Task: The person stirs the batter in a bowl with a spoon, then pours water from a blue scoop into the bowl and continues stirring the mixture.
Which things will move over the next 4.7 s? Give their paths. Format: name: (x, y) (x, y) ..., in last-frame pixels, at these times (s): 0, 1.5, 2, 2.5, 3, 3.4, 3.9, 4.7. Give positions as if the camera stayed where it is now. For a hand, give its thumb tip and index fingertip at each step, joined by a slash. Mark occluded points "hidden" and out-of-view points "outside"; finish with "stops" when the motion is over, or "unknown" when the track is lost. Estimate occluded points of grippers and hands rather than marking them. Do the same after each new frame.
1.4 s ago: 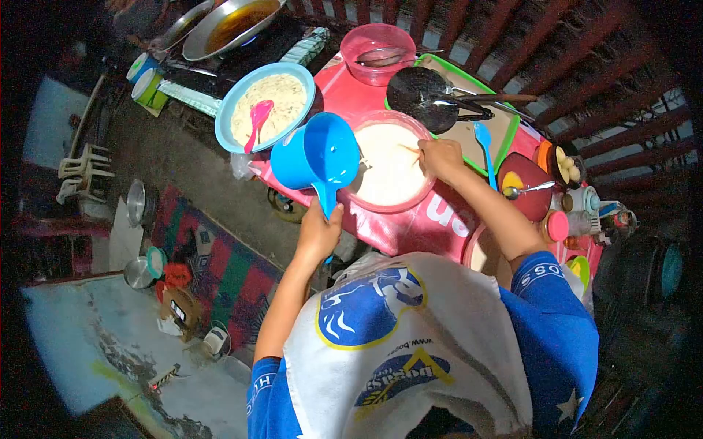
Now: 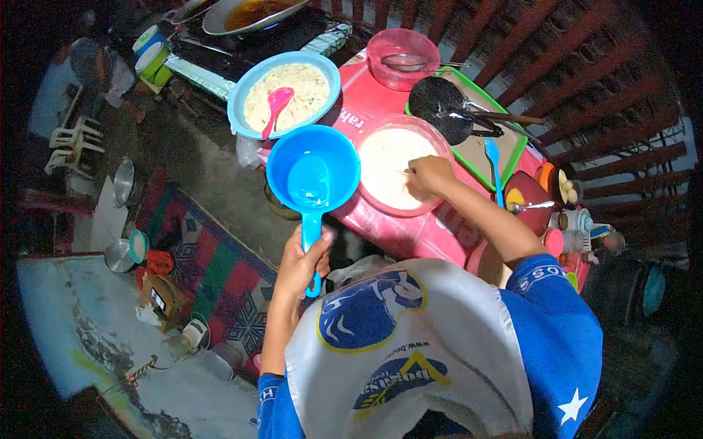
orange plastic spoon: (408, 171) (414, 149) (410, 163) (399, 168) (404, 151) (406, 169) (396, 159) (413, 145)
left hand: (329, 233)/(327, 233) (324, 237)/(322, 239) (325, 235)/(324, 240) (332, 240)/(329, 244) (338, 246)/(333, 249) stops
right hand: (416, 172)/(418, 172) (420, 158)/(423, 157) (418, 163)/(421, 161) (409, 163)/(408, 159) (413, 154)/(414, 151) (416, 170)/(419, 166) (397, 164)/(407, 160) (419, 156)/(422, 153)

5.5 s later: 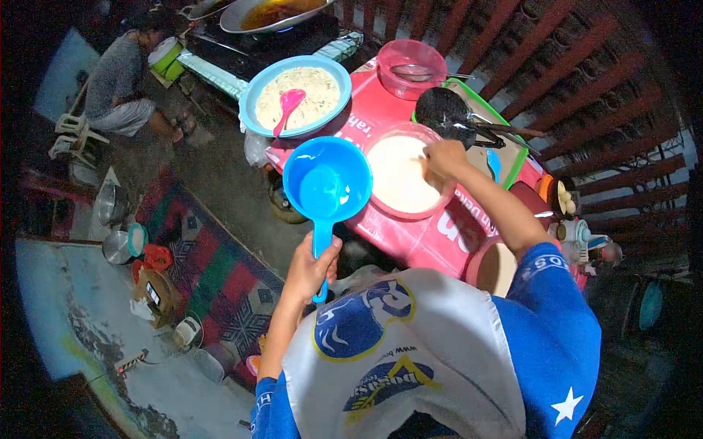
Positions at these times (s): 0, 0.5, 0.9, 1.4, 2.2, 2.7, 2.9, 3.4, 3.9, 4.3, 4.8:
blue plastic water scoop: (329, 185) (329, 186) (328, 181) (329, 182) (328, 190) (327, 192) (328, 190) (321, 193) (322, 194) stops
orange plastic spoon: (421, 158) (413, 180) (418, 153) (412, 174) (409, 158) (420, 160) (408, 176) (404, 174) (398, 150) (436, 183) (428, 150)
right hand: (425, 167)/(429, 167) (421, 175)/(423, 174) (421, 164)/(424, 164) (416, 168)/(419, 165) (422, 166)/(424, 163) (429, 173)/(427, 169) (422, 176)/(419, 171) (418, 169)/(419, 171) (420, 148)/(416, 145) (449, 195)/(452, 192) (437, 160)/(439, 157)

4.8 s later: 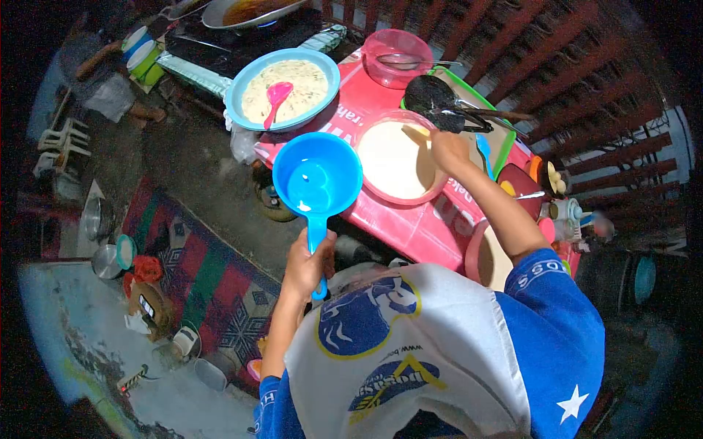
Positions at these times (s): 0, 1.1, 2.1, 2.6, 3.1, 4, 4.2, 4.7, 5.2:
blue plastic water scoop: (317, 187) (317, 190) (302, 192) (302, 182) (304, 181) (330, 158) (339, 151) (332, 160) (335, 160)
orange plastic spoon: (422, 135) (433, 163) (392, 157) (400, 145) (387, 159) (419, 138) (431, 149) (408, 180) (429, 164)
left hand: (332, 232)/(328, 239) (335, 237)/(332, 241) (321, 234)/(318, 242) (321, 228)/(318, 234) (322, 227)/(319, 232) (342, 201)/(339, 210) (350, 196)/(347, 204) (345, 201)/(342, 211) (347, 202)/(344, 211)
right hand: (432, 145)/(433, 141) (445, 169)/(448, 166) (399, 164)/(401, 167) (422, 160)/(421, 161) (404, 165)/(407, 161) (438, 154)/(440, 151) (443, 160)/(442, 150) (434, 204)/(426, 189) (452, 179)/(450, 172)

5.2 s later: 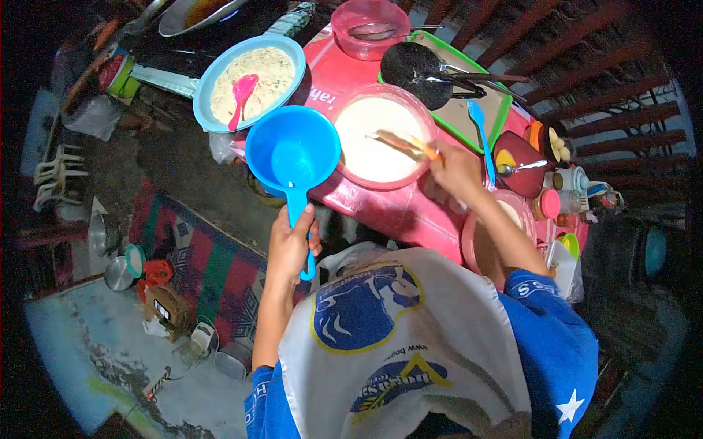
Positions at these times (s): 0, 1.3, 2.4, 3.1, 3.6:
blue plastic water scoop: (293, 161) (296, 154) (295, 147) (283, 151) (288, 151)
orange plastic spoon: (409, 144) (404, 168) (393, 163) (378, 168) (406, 168)
left hand: (311, 205)/(310, 215) (308, 199)/(310, 205) (307, 195)/(310, 197) (295, 199)/(300, 201) (301, 199)/(305, 201)
right hand: (435, 159)/(434, 151) (417, 163)/(414, 167) (409, 154)/(404, 159) (398, 163)/(397, 168) (415, 166)/(415, 168)

